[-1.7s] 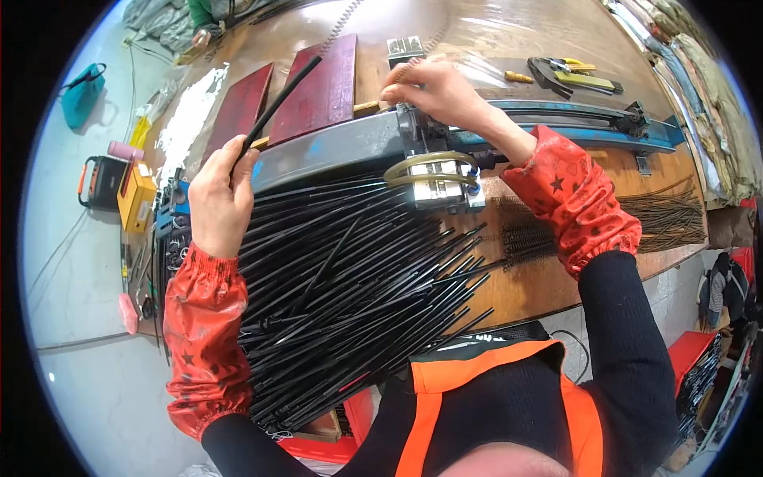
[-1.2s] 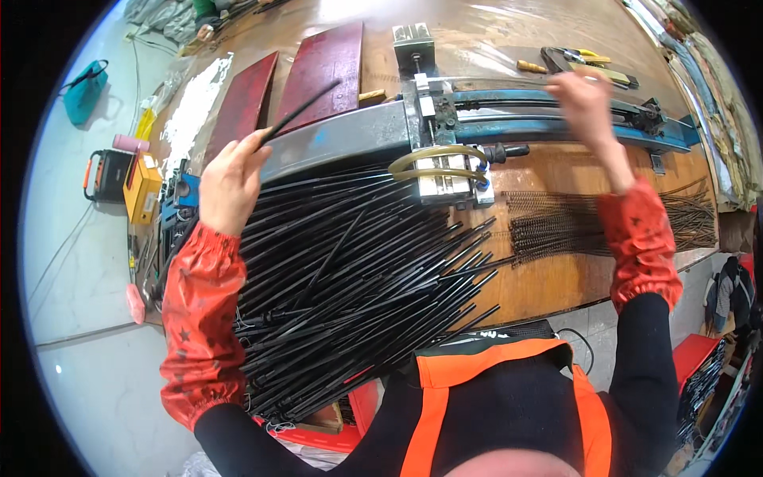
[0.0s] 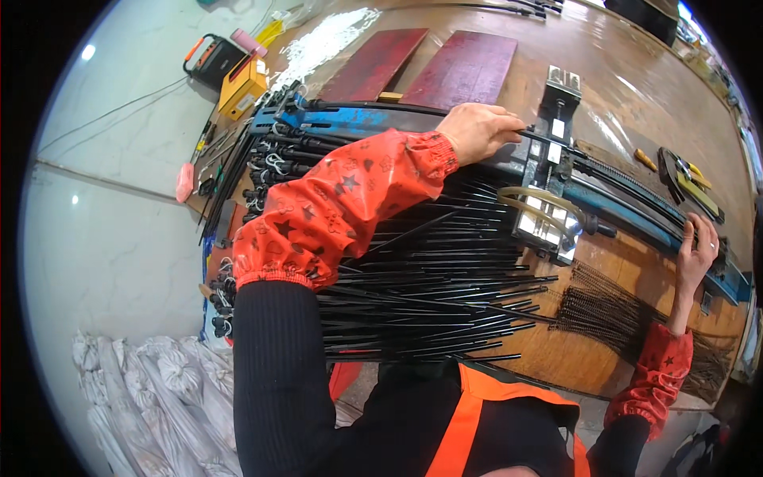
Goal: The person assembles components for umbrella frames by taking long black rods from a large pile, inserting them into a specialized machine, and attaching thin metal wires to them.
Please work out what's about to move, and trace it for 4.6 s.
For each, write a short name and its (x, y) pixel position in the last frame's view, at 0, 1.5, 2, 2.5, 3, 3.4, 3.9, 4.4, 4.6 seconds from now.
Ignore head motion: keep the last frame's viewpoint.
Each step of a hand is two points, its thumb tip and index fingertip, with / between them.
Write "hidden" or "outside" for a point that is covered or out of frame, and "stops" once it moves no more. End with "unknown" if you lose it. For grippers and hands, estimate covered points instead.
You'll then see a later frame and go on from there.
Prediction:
black umbrella shaft rod: (435, 111) hidden hidden hidden hidden (438, 27) stops
black umbrella shaft rod: hidden hidden (379, 269) (460, 285) (470, 291) (591, 216) (581, 204) (569, 187) (506, 103)
long thin coil spring: hidden (645, 312) (637, 318) (641, 321) (631, 340) (673, 286) (680, 294) (663, 281) (640, 186)
left hand: (517, 140)/(518, 125) (445, 199)/(438, 194) (412, 271)/(410, 265) (537, 300)/(538, 288) (532, 310)/(533, 302) (595, 231)/(630, 229) (602, 220)/(633, 218) (586, 210)/(626, 216) (517, 106)/(549, 82)
right hand: (691, 222)/(695, 214) (592, 273)/(610, 272) (588, 268)/(591, 276) (582, 305)/(582, 297) (562, 321)/(567, 303) (660, 280)/(677, 263) (641, 250)/(673, 229) (628, 262)/(646, 236) (661, 257)/(664, 243)

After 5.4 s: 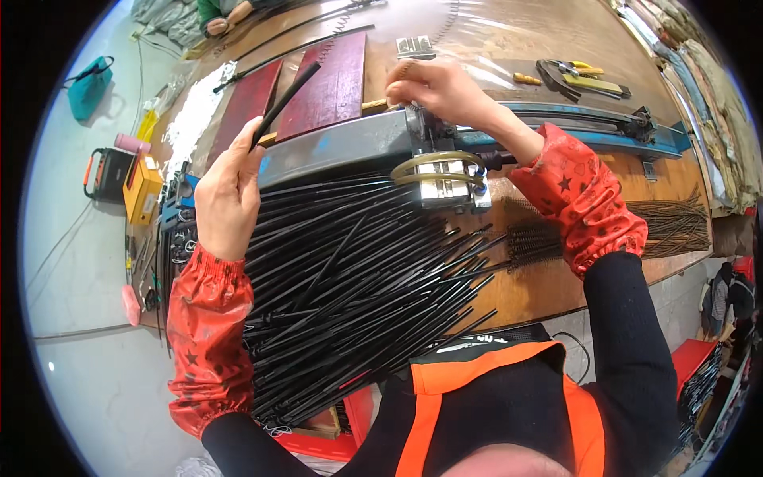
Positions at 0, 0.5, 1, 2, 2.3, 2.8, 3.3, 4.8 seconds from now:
black umbrella shaft rod: (244, 151) (242, 161) (316, 131) (318, 133) (322, 126) (302, 141) (276, 109) hidden
long thin coil spring: (447, 18) (479, 92) (526, 100) (525, 95) (525, 100) hidden hidden hidden
left hand: (258, 151)/(257, 115) (268, 156)/(278, 124) (390, 119)/(382, 108) (402, 127)/(392, 116) (411, 116)/(406, 104) (396, 114)/(387, 114) (368, 99)/(372, 93) (375, 284)/(368, 281)
right hand: (391, 89)/(388, 88) (547, 97)/(543, 96) (589, 111)/(590, 109) (591, 108)/(593, 105) (590, 119)/(588, 105) (518, 165)/(517, 149) (509, 207)/(519, 190) (522, 209)/(525, 210)

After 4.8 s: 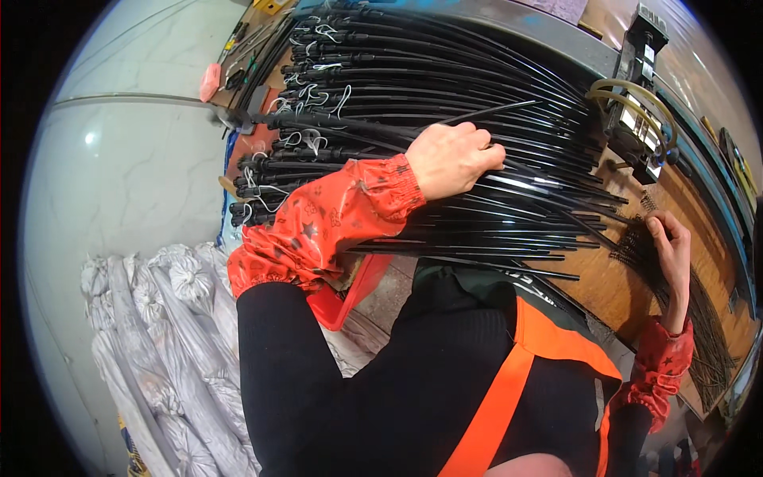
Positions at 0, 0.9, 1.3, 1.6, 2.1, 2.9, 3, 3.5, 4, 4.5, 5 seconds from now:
black umbrella shaft rod: (411, 136) (568, 160) (662, 122) (678, 125) (626, 49) outside outside outside outside outside (507, 4)
long thin coil spring: (689, 286) (691, 310) (727, 292) (735, 302) (733, 269) (724, 138) hidden hidden (650, 18) (681, 114) (708, 144)
left hand: (495, 166)/(492, 158) (620, 213)/(633, 203) (705, 196)/(728, 218) (712, 194)/(736, 212) (696, 132)/(721, 150) outside unknown
right hand: (651, 219)/(650, 222) (642, 236)/(670, 216) (719, 265)/(734, 259) (731, 281)/(746, 280) (728, 265)/(732, 248) (719, 235)/(723, 228) (713, 206)/(711, 201) (644, 34)/(644, 29) (612, 22)/(613, 22) (737, 179)/(738, 177) (744, 208)/(745, 211)

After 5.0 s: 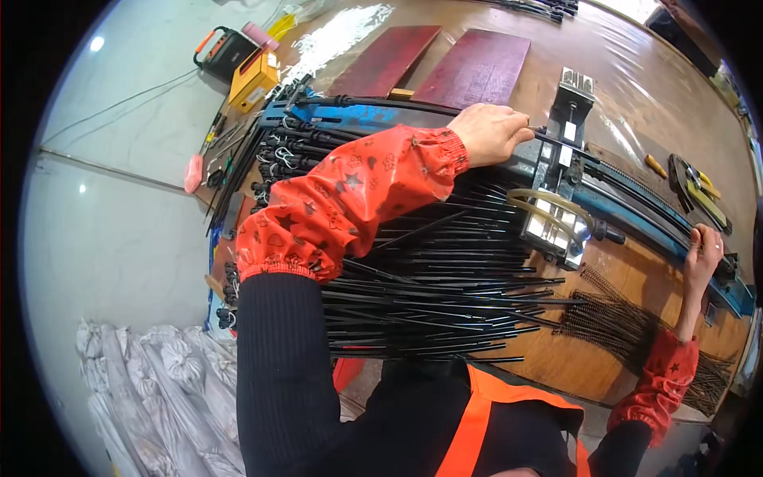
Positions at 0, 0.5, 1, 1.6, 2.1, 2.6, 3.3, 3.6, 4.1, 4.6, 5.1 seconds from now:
black umbrella shaft rod: (441, 109) (425, 112) (411, 107) hidden hidden hidden (461, 12) stops
black umbrella shaft rod: hidden hidden hidden (465, 297) (416, 280) (416, 269) (627, 210) (643, 218) (633, 220) (618, 213) (591, 184)
long thin coil spring: (650, 182) (631, 175) hidden hidden hidden hidden hidden hidden hidden hidden hidden
long thin coil spring: hidden hidden hidden (631, 347) (640, 340) (647, 355) (690, 328) (706, 317) (695, 343) (678, 334) (678, 302)
left hand: (527, 137)/(523, 125) (526, 136)/(512, 131) (524, 131)/(519, 122) (467, 86)/(473, 82) (537, 298)/(534, 293) (538, 308)/(540, 301) (644, 241)/(671, 247) (650, 256)/(682, 254) (646, 257)/(664, 256) (640, 246)/(656, 250) (620, 223)/(647, 231)
right hand: (697, 227)/(699, 229) (671, 226)/(679, 205) (606, 239)/(612, 228) (579, 323)/(589, 316) (599, 290)/(595, 276) (602, 309)/(595, 289) (685, 310)/(702, 300) (705, 314)/(714, 310) (716, 340)/(722, 341) (663, 300)/(675, 284) (661, 279)/(668, 262)

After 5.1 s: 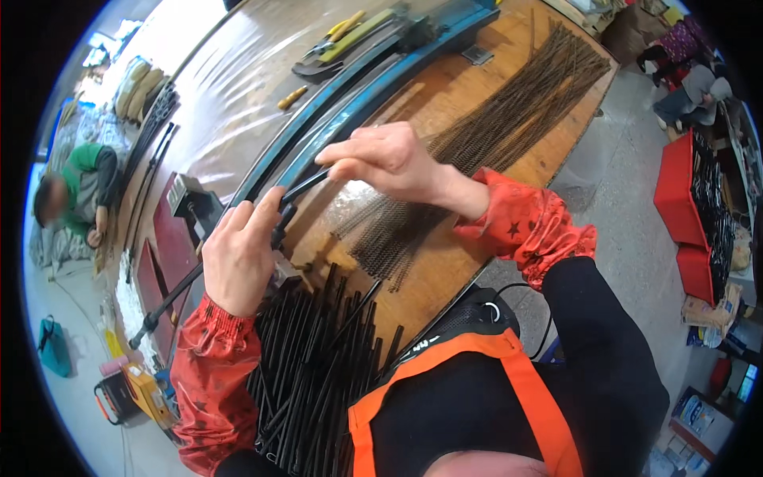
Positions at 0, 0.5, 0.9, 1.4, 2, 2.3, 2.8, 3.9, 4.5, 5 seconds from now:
black umbrella shaft rod: (221, 253) (132, 306) (162, 359) (167, 349) (187, 302) (190, 295) (193, 294) hidden hidden hidden
black umbrella shaft rod: hidden hidden hidden hidden hidden hidden hidden hidden (291, 400) (296, 381)
long thin coil spring: (381, 143) (207, 114) (157, 159) (246, 165) (298, 113) (298, 110) hidden hidden hidden hidden
long thin coil spring: hidden hidden hidden hidden hidden hidden hidden (438, 221) (434, 208) (447, 197)
left hand: (265, 220)/(277, 190) (132, 295)/(126, 291) (160, 356)/(155, 353) (174, 340)/(168, 335) (209, 250)/(206, 255) (211, 246)/(207, 248) (210, 252)/(208, 254) (203, 301)/(203, 300) (314, 368)/(292, 360) (318, 349)/(312, 342)
right hand: (335, 175)/(323, 158) (234, 179)/(236, 177) (203, 246)/(203, 239) (292, 114)/(288, 116) (352, 66)/(354, 62) (354, 64)/(355, 59) (325, 158)/(301, 150) (399, 274)/(386, 275) (368, 255)/(368, 247) (356, 286)/(360, 275)

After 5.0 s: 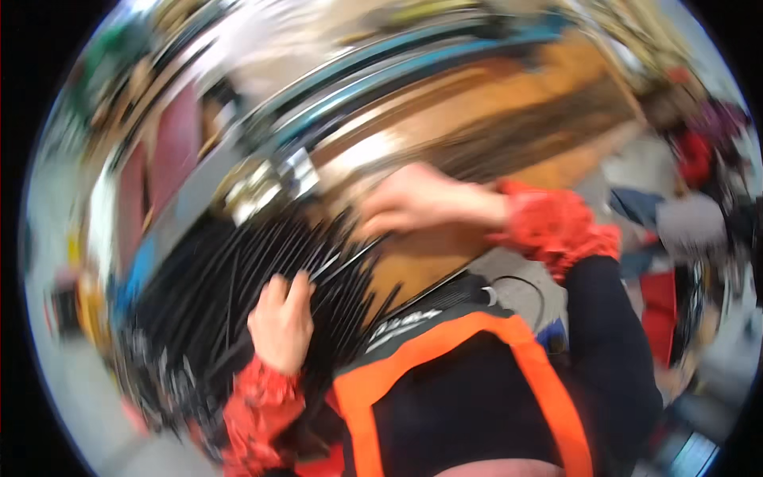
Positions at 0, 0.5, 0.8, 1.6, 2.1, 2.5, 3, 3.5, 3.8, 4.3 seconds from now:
black umbrella shaft rod: (272, 320) (308, 264) (320, 248) (320, 240) (334, 121) (350, 123) (295, 111) (243, 163) (227, 177) (124, 158)
long thin coil spring: (489, 173) (478, 154) (500, 147) (500, 143) (536, 113) (537, 111) (477, 99) (462, 97) (442, 103) outside
left hand: (308, 289)/(304, 279) (332, 247)/(340, 223) (340, 243)/(336, 219) (342, 238)/(348, 206) (384, 122)/(416, 88) (392, 120)/(422, 88) (315, 114)/(339, 81) (264, 158)/(306, 107) (241, 177)/(290, 114) (135, 152)/(128, 125)
right hand: (372, 231)/(376, 223) (374, 225)/(391, 219) (385, 234)/(382, 214) (387, 225)/(380, 198) (502, 95)/(509, 69) (517, 95)/(520, 76) (447, 109)/(439, 93) (439, 111)/(436, 93) (410, 114)/(406, 92) (381, 79)/(378, 80)

